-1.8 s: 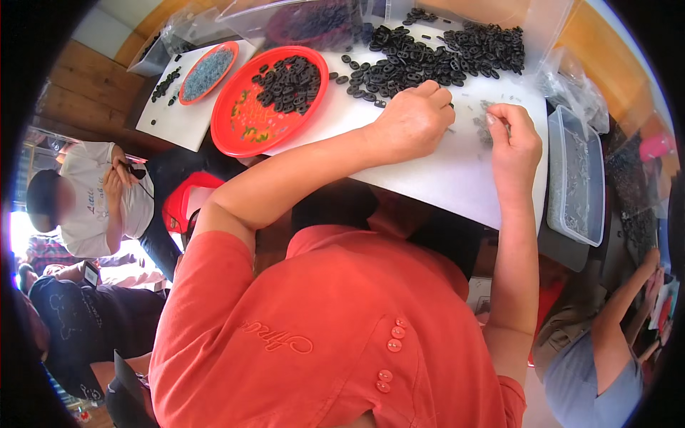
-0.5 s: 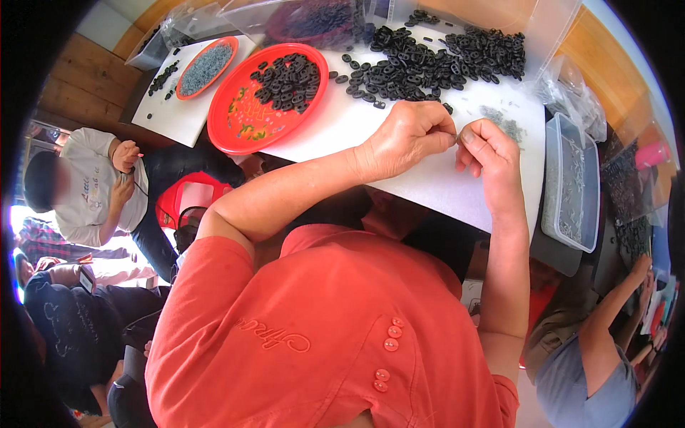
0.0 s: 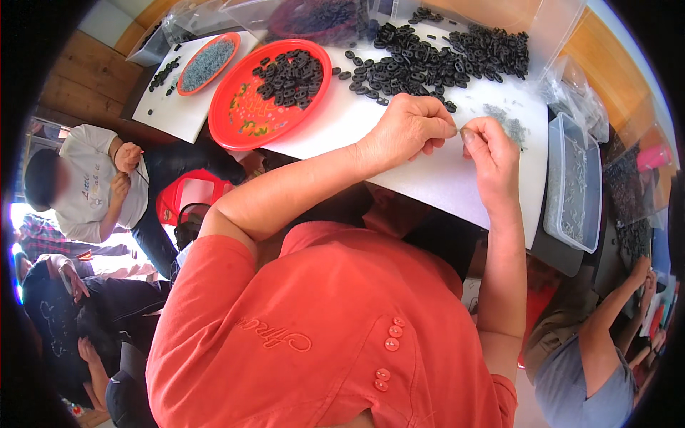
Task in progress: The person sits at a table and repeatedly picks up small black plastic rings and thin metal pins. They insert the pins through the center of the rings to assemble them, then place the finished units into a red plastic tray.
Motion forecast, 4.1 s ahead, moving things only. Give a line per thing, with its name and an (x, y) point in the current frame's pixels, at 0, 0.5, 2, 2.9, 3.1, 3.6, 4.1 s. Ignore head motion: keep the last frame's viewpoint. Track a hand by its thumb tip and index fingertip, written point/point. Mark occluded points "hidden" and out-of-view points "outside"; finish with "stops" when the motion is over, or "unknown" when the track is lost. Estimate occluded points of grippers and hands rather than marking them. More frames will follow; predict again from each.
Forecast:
small black plastic clip: hidden hidden (416, 111) (452, 131) (460, 136) (450, 129) (434, 120)
thin metal pin: (458, 131) (457, 132) (449, 144) (476, 138) (473, 124) (454, 124) (439, 119)
left hand: (450, 129)/(448, 133) (450, 137)/(448, 130) (440, 141)/(444, 149) (444, 110)/(439, 104) (455, 127)/(452, 130) (446, 123)/(444, 125) (430, 122)/(431, 127)
right hand: (469, 132)/(469, 137) (464, 133)/(466, 138) (454, 148)/(457, 146) (479, 141)/(480, 141) (477, 129)/(478, 129) (461, 121)/(462, 117) (445, 123)/(446, 121)

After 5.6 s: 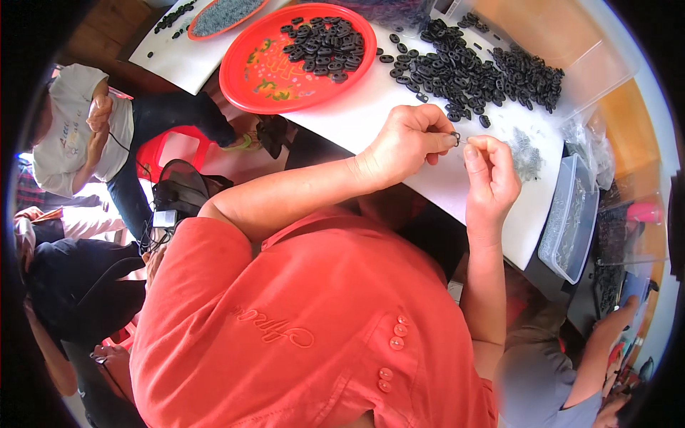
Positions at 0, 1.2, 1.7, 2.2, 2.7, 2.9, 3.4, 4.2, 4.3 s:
small black plastic clip: (456, 139) (447, 140) (448, 137) (442, 125) (461, 125) (463, 126) (464, 141) hidden hidden
black oval plastic ring: (454, 118) (453, 114) (458, 121) (450, 126) (476, 124) (476, 125) (469, 140) (463, 158) (462, 157)
thin metal pin: (463, 142) (458, 145) (455, 139) (448, 127) (468, 125) (469, 124) hidden hidden hidden
left hand: (452, 141)/(450, 142) (448, 140)/(447, 145) (445, 138)/(441, 140) (437, 121)/(437, 129) (458, 123)/(455, 130) (460, 124)/(454, 131) (463, 148)/(471, 126) (466, 177)/(468, 159) (464, 174)/(466, 158)
right hand: (469, 146)/(473, 149) (461, 125)/(461, 119) (463, 132)/(470, 130) (452, 131)/(457, 126) (482, 128)/(483, 117) (481, 130)/(484, 119) (482, 138)/(482, 128) (475, 154)/(461, 159) (473, 153)/(460, 158)

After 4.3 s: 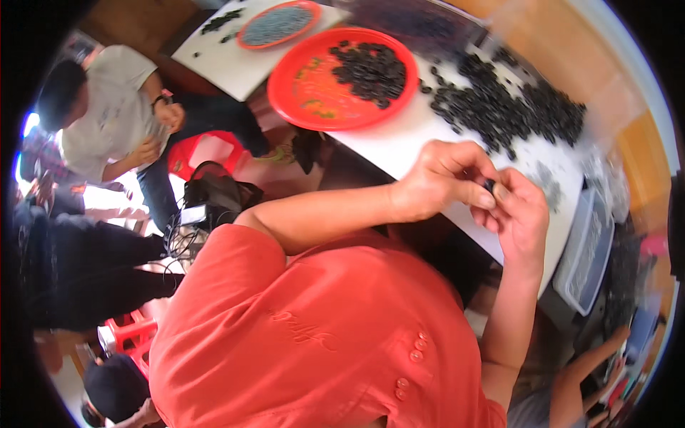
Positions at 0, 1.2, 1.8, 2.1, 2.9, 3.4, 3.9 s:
black oval plastic ring: (489, 186) (467, 178) (454, 179) (384, 70) hidden hidden hidden
small black plastic clip: hidden (486, 152) (486, 152) (486, 152) (486, 152) (494, 165) (502, 181)
thin metal pin: hidden hidden hidden hidden (500, 187) (502, 189) (506, 175)
left hand: (490, 202)/(493, 187) (466, 192)/(465, 173) (459, 194)/(455, 174) (387, 87)/(395, 67) (499, 189)/(492, 196) (479, 154)/(480, 145) (500, 173)/(497, 180)
right hand: (499, 183)/(487, 187) (479, 174)/(467, 184) (467, 177)/(459, 188) (526, 177)/(521, 175) (501, 201)/(505, 194) (505, 193)/(508, 194) (511, 177)/(512, 178)

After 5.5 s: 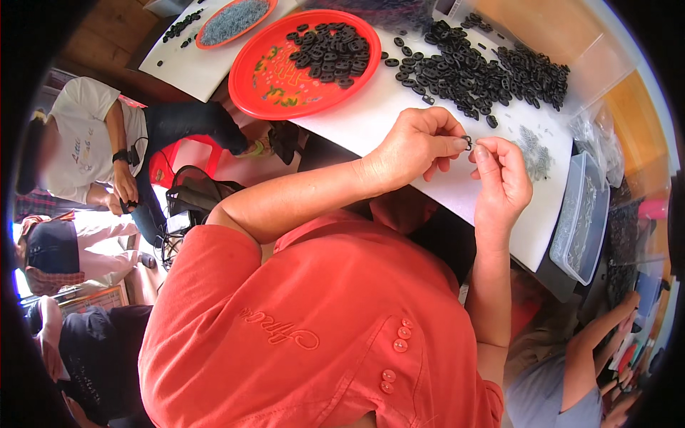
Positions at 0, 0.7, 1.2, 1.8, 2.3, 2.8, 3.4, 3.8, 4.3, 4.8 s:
small black plastic clip: (468, 142) (459, 146) (463, 145) (433, 135) (428, 122) (443, 119) (451, 123) (451, 133) hidden hidden
black oval plastic ring: hidden hidden hidden hidden hidden (467, 120) (459, 122) (458, 132) (458, 142) (453, 152)
thin metal pin: (473, 144) (462, 147) (468, 148) (443, 138) (437, 125) (451, 121) hidden hidden hidden hidden
left hand: (462, 144)/(461, 143) (457, 149)/(456, 148) (458, 147)/(457, 147) (431, 137)/(430, 135) (424, 124)/(425, 125) (441, 119)/(439, 123) (449, 122)/(447, 125) (453, 144)/(458, 118) (456, 162)/(462, 135) (456, 168)/(454, 148)
right hand: (478, 146)/(481, 146) (466, 151)/(468, 153) (472, 149)/(475, 148) (448, 99)/(452, 106) (422, 85)/(431, 83) (472, 121)/(473, 114) (464, 125)/(465, 118) (468, 131)/(468, 123) (468, 138)/(459, 145) (462, 145)/(454, 159)

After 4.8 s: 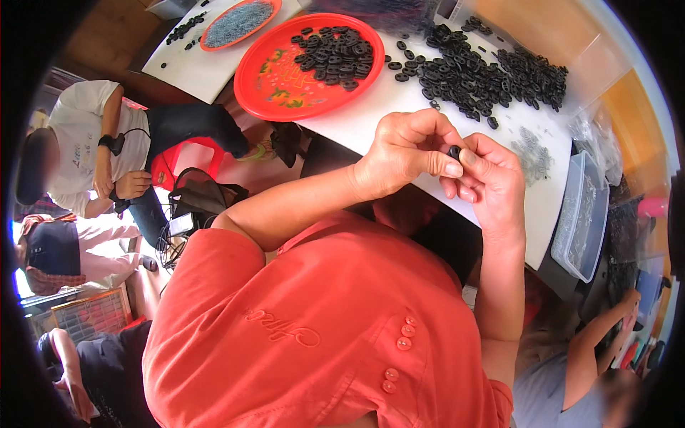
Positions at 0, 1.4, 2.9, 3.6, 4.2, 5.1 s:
black oval plastic ring: (455, 153) (285, 95) stops
small black plastic clip: hidden hidden (470, 135) (462, 133) (465, 137) (456, 143)
thin metal pin: hidden (505, 160) (474, 134) (469, 137) (470, 138) (460, 146)
left hand: (459, 169)/(457, 148) (498, 164)/(494, 165) (466, 130)/(465, 137) (457, 132)/(455, 135) (462, 134)/(458, 138) (455, 146)/(452, 146)
right hand: (464, 145)/(457, 160) (510, 168)/(512, 159) (477, 139)/(478, 139) (473, 141)/(475, 138) (474, 141)/(477, 138) (462, 148)/(466, 152)

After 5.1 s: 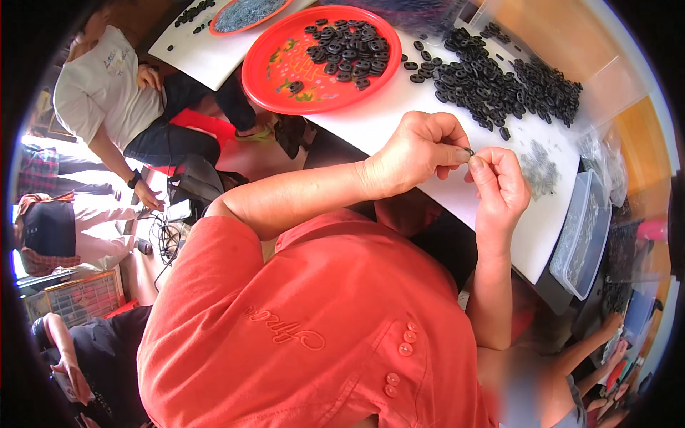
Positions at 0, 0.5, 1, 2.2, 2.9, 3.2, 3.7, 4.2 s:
small black plastic clip: (469, 152) (468, 143) (451, 139) (437, 121) (460, 129) (467, 132) (472, 134) hidden
black oval plastic ring: hidden hidden hidden (448, 122) (481, 137) (485, 134) (478, 136) (475, 146)
thin metal pin: (472, 155) (475, 147) (455, 143) (443, 122) (467, 131) (473, 133) hidden hidden
left hand: (467, 154)/(464, 154) (466, 140)/(462, 146) (452, 140)/(449, 144) (433, 120)/(432, 126) (458, 130)/(455, 134) (465, 133)/(462, 137) (470, 138)/(467, 140) (472, 163)/(480, 139)
right hand: (474, 157)/(478, 162) (481, 151)/(486, 148) (460, 144)/(462, 150) (456, 124)/(456, 125) (486, 141)/(486, 124) (491, 139)/(490, 122) (486, 141)/(484, 125) (488, 147)/(484, 138)

